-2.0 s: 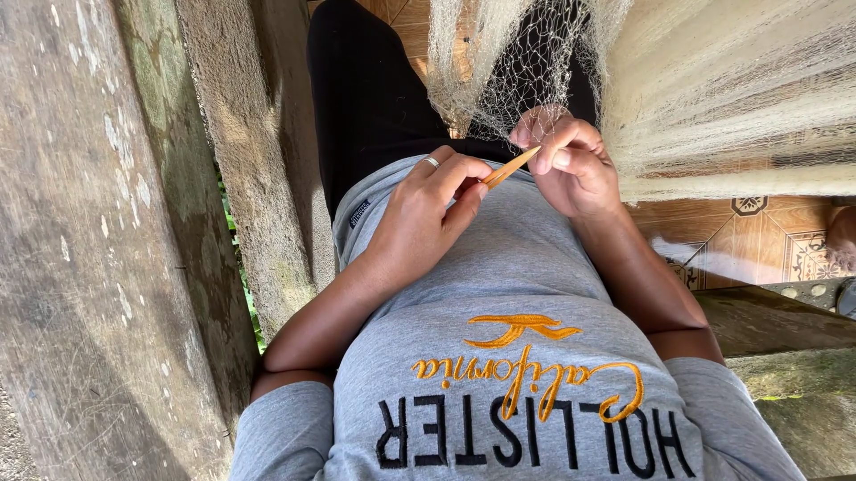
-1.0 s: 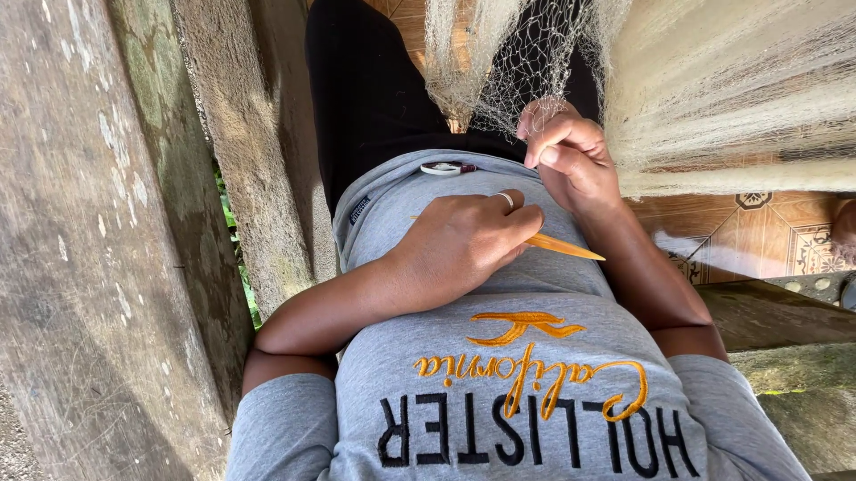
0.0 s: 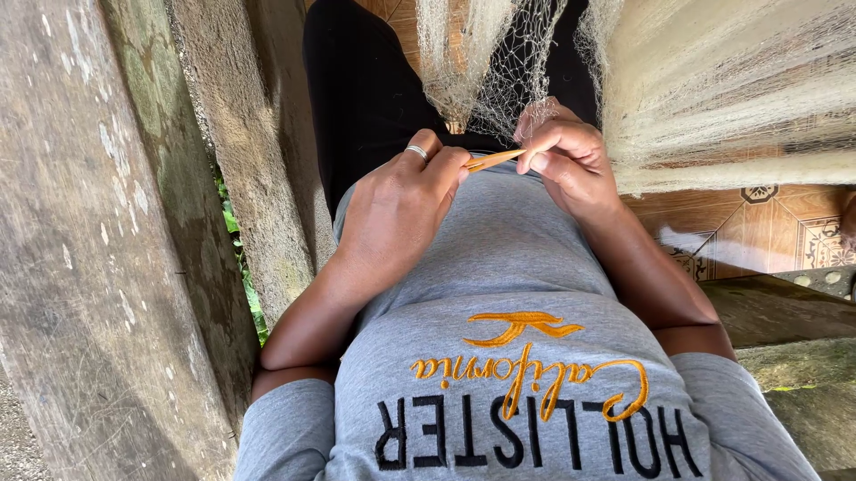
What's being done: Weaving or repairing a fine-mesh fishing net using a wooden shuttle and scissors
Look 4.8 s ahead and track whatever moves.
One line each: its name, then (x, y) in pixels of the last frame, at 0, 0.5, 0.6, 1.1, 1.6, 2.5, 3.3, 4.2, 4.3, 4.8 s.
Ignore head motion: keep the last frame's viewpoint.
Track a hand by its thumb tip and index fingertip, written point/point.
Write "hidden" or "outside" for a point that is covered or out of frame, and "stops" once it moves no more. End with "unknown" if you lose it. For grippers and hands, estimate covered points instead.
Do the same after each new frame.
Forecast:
wooden netting shuttle: (479, 163) (478, 163) (479, 163) (485, 162) (502, 168) (570, 232) (562, 365) (406, 232) (386, 167) (312, 198)
left hand: (462, 172)/(455, 169) (460, 173)/(456, 168) (463, 171)/(459, 166) (466, 165)/(474, 166) (487, 172)/(481, 156) (591, 269)/(598, 276) (549, 359)/(576, 367) (385, 236)/(408, 198) (421, 208)/(387, 134) (345, 171)/(302, 206)
right hand: (531, 155)/(520, 166) (534, 159)/(521, 172) (534, 158)/(521, 173) (538, 164)/(525, 172) (528, 174)/(521, 178) (539, 145)/(528, 160) (552, 148)/(539, 157) (557, 141)/(544, 149) (555, 142)/(541, 149) (517, 151)/(511, 155)

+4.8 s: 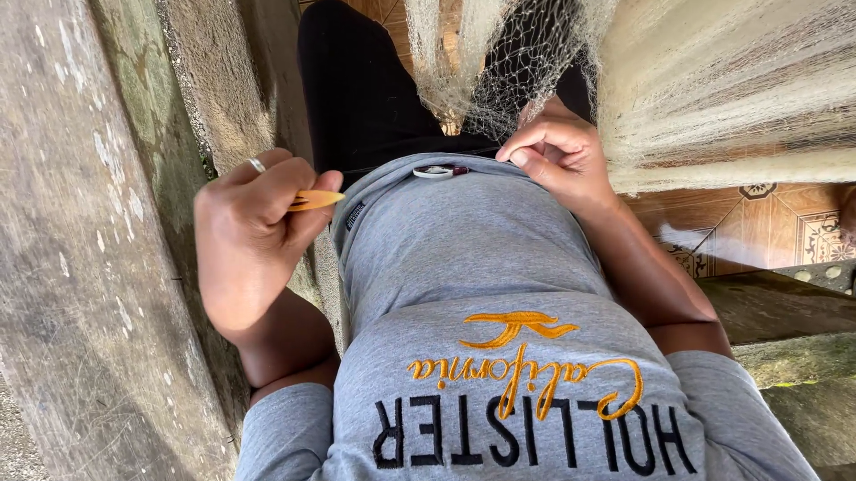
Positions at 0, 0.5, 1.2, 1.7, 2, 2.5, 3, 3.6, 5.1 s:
wooden netting shuttle: (305, 200) (375, 143) (459, 140) (462, 135) (465, 136) (467, 135) (470, 134) (495, 136) (549, 244)
white fine-mesh fishing net: (535, 67) (535, 60) (526, 61) (525, 61) (527, 59) (528, 58) (529, 56) (528, 55) (523, 53)
left hand: (338, 173)/(295, 209) (376, 150)/(362, 157) (442, 145)/(451, 133) (442, 141)/(454, 129) (445, 143)/(457, 131) (452, 137)/(461, 133) (457, 139)/(464, 133) (484, 145)/(470, 131) (555, 247)/(565, 256)
right hand: (510, 150)/(504, 154) (517, 131)/(507, 121) (509, 133)/(500, 119) (498, 140)/(489, 134) (501, 142)/(491, 135) (503, 143)/(492, 129) (502, 145)/(492, 129) (497, 148)/(488, 131) (503, 129)/(483, 130)

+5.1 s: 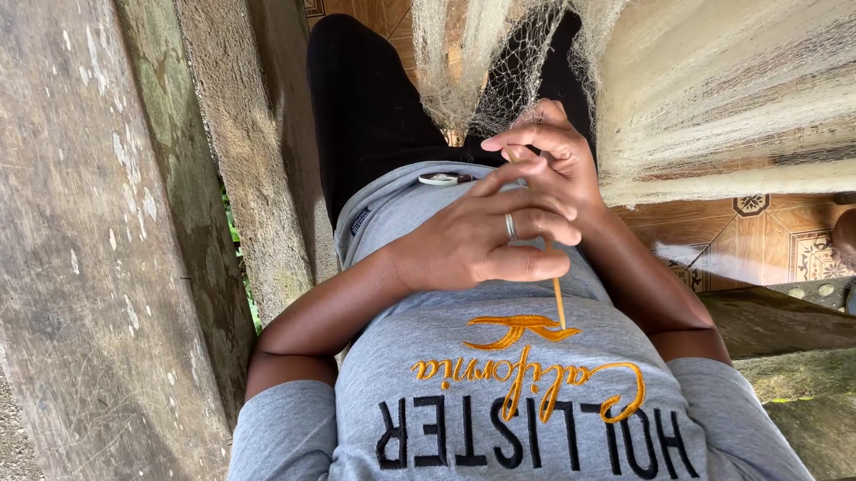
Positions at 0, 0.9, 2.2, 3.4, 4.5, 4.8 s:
wooden netting shuttle: (551, 254) (565, 309) (557, 381) (474, 140) (489, 157) (480, 137)
left hand: (557, 257)/(567, 266) (559, 306)/(568, 295) (544, 372)/(552, 375) (507, 146)/(502, 131) (499, 148)/(496, 151) (492, 146)/(495, 123)
right hand: (507, 144)/(487, 144) (515, 159)/(505, 153) (521, 125)/(512, 134) (507, 141)/(504, 141) (517, 139)/(506, 134) (523, 134)/(514, 131)

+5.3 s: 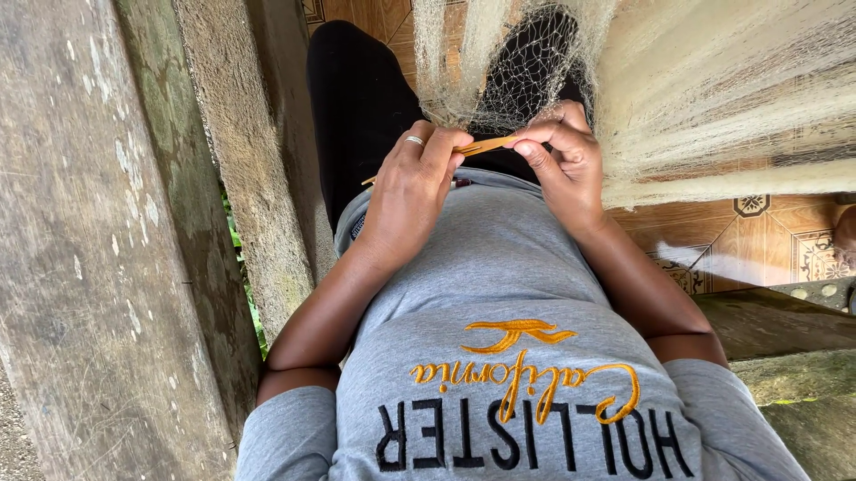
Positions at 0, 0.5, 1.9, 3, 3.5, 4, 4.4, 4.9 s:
wooden netting shuttle: (468, 148) (476, 146) (558, 241) (476, 152) (480, 162) (493, 161) (525, 180) (459, 171)
white fine-mesh fishing net: (535, 73) (536, 72) (520, 61) (531, 67) (534, 68) (530, 67) (529, 66) (540, 64)
left hand: (459, 155)/(465, 140) (464, 148)/(479, 137) (559, 260)/(584, 264) (465, 168)/(466, 152) (468, 172)/(475, 163) (483, 165)/(489, 144) (514, 179)/(531, 170) (463, 201)/(485, 157)
right hand: (521, 142)/(509, 140) (518, 147)/(507, 145) (505, 144)/(497, 146) (530, 134)/(517, 147) (532, 133)/(519, 147) (518, 146)/(508, 152) (521, 140)/(511, 150) (526, 126)/(515, 129)

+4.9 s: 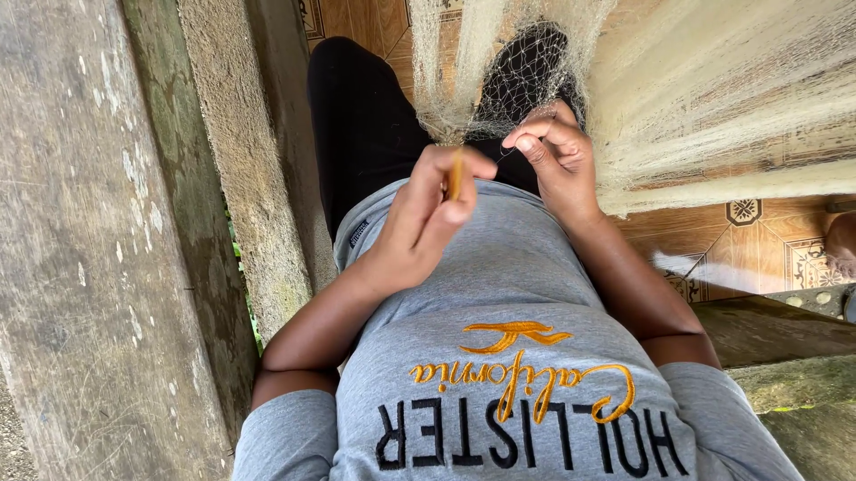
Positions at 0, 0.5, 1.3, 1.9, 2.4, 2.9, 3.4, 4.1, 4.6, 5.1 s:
wooden netting shuttle: (456, 178) (475, 182) (449, 146) (459, 151) (465, 149) (466, 150) (463, 143) (466, 142) (467, 147) (461, 150)
white fine-mesh fishing net: (532, 77) (527, 81) (518, 84) (512, 85) stops
left hand: (460, 206)/(480, 164) (498, 181)/(493, 184) (474, 149)/(485, 154) (479, 157)/(483, 149) (476, 157)/(472, 149) (477, 158)/(476, 157) (485, 160)/(479, 159) (487, 159)/(487, 159) (488, 164)/(484, 160) (481, 166)/(478, 161)
right hand: (520, 136)/(509, 139) (516, 148)/(507, 148) (501, 157)/(495, 159) (492, 158)/(491, 157) (486, 158)/(487, 156) (486, 167)/(484, 162) (482, 178)/(483, 172) (490, 186)/(484, 170) (480, 176)/(490, 173) (485, 171)/(491, 168)

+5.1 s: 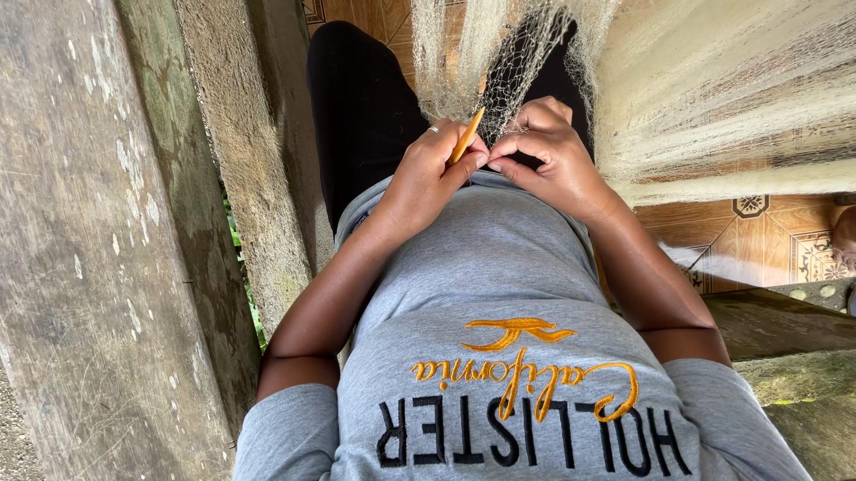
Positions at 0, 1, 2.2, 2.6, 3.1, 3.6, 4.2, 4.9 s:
wooden netting shuttle: (465, 139) (452, 141) (451, 132) stops
left hand: (486, 156)/(483, 151) (471, 164)/(467, 160) (492, 153)/(489, 144) (488, 153)/(487, 146) (487, 154)/(487, 152) stops
right hand: (489, 161)/(495, 158) (488, 162)/(492, 157) (494, 164)/(496, 156) (495, 157)/(492, 145) (500, 143)/(505, 144) (509, 147)/(500, 150) (486, 155)/(500, 150) (495, 147)/(496, 139)

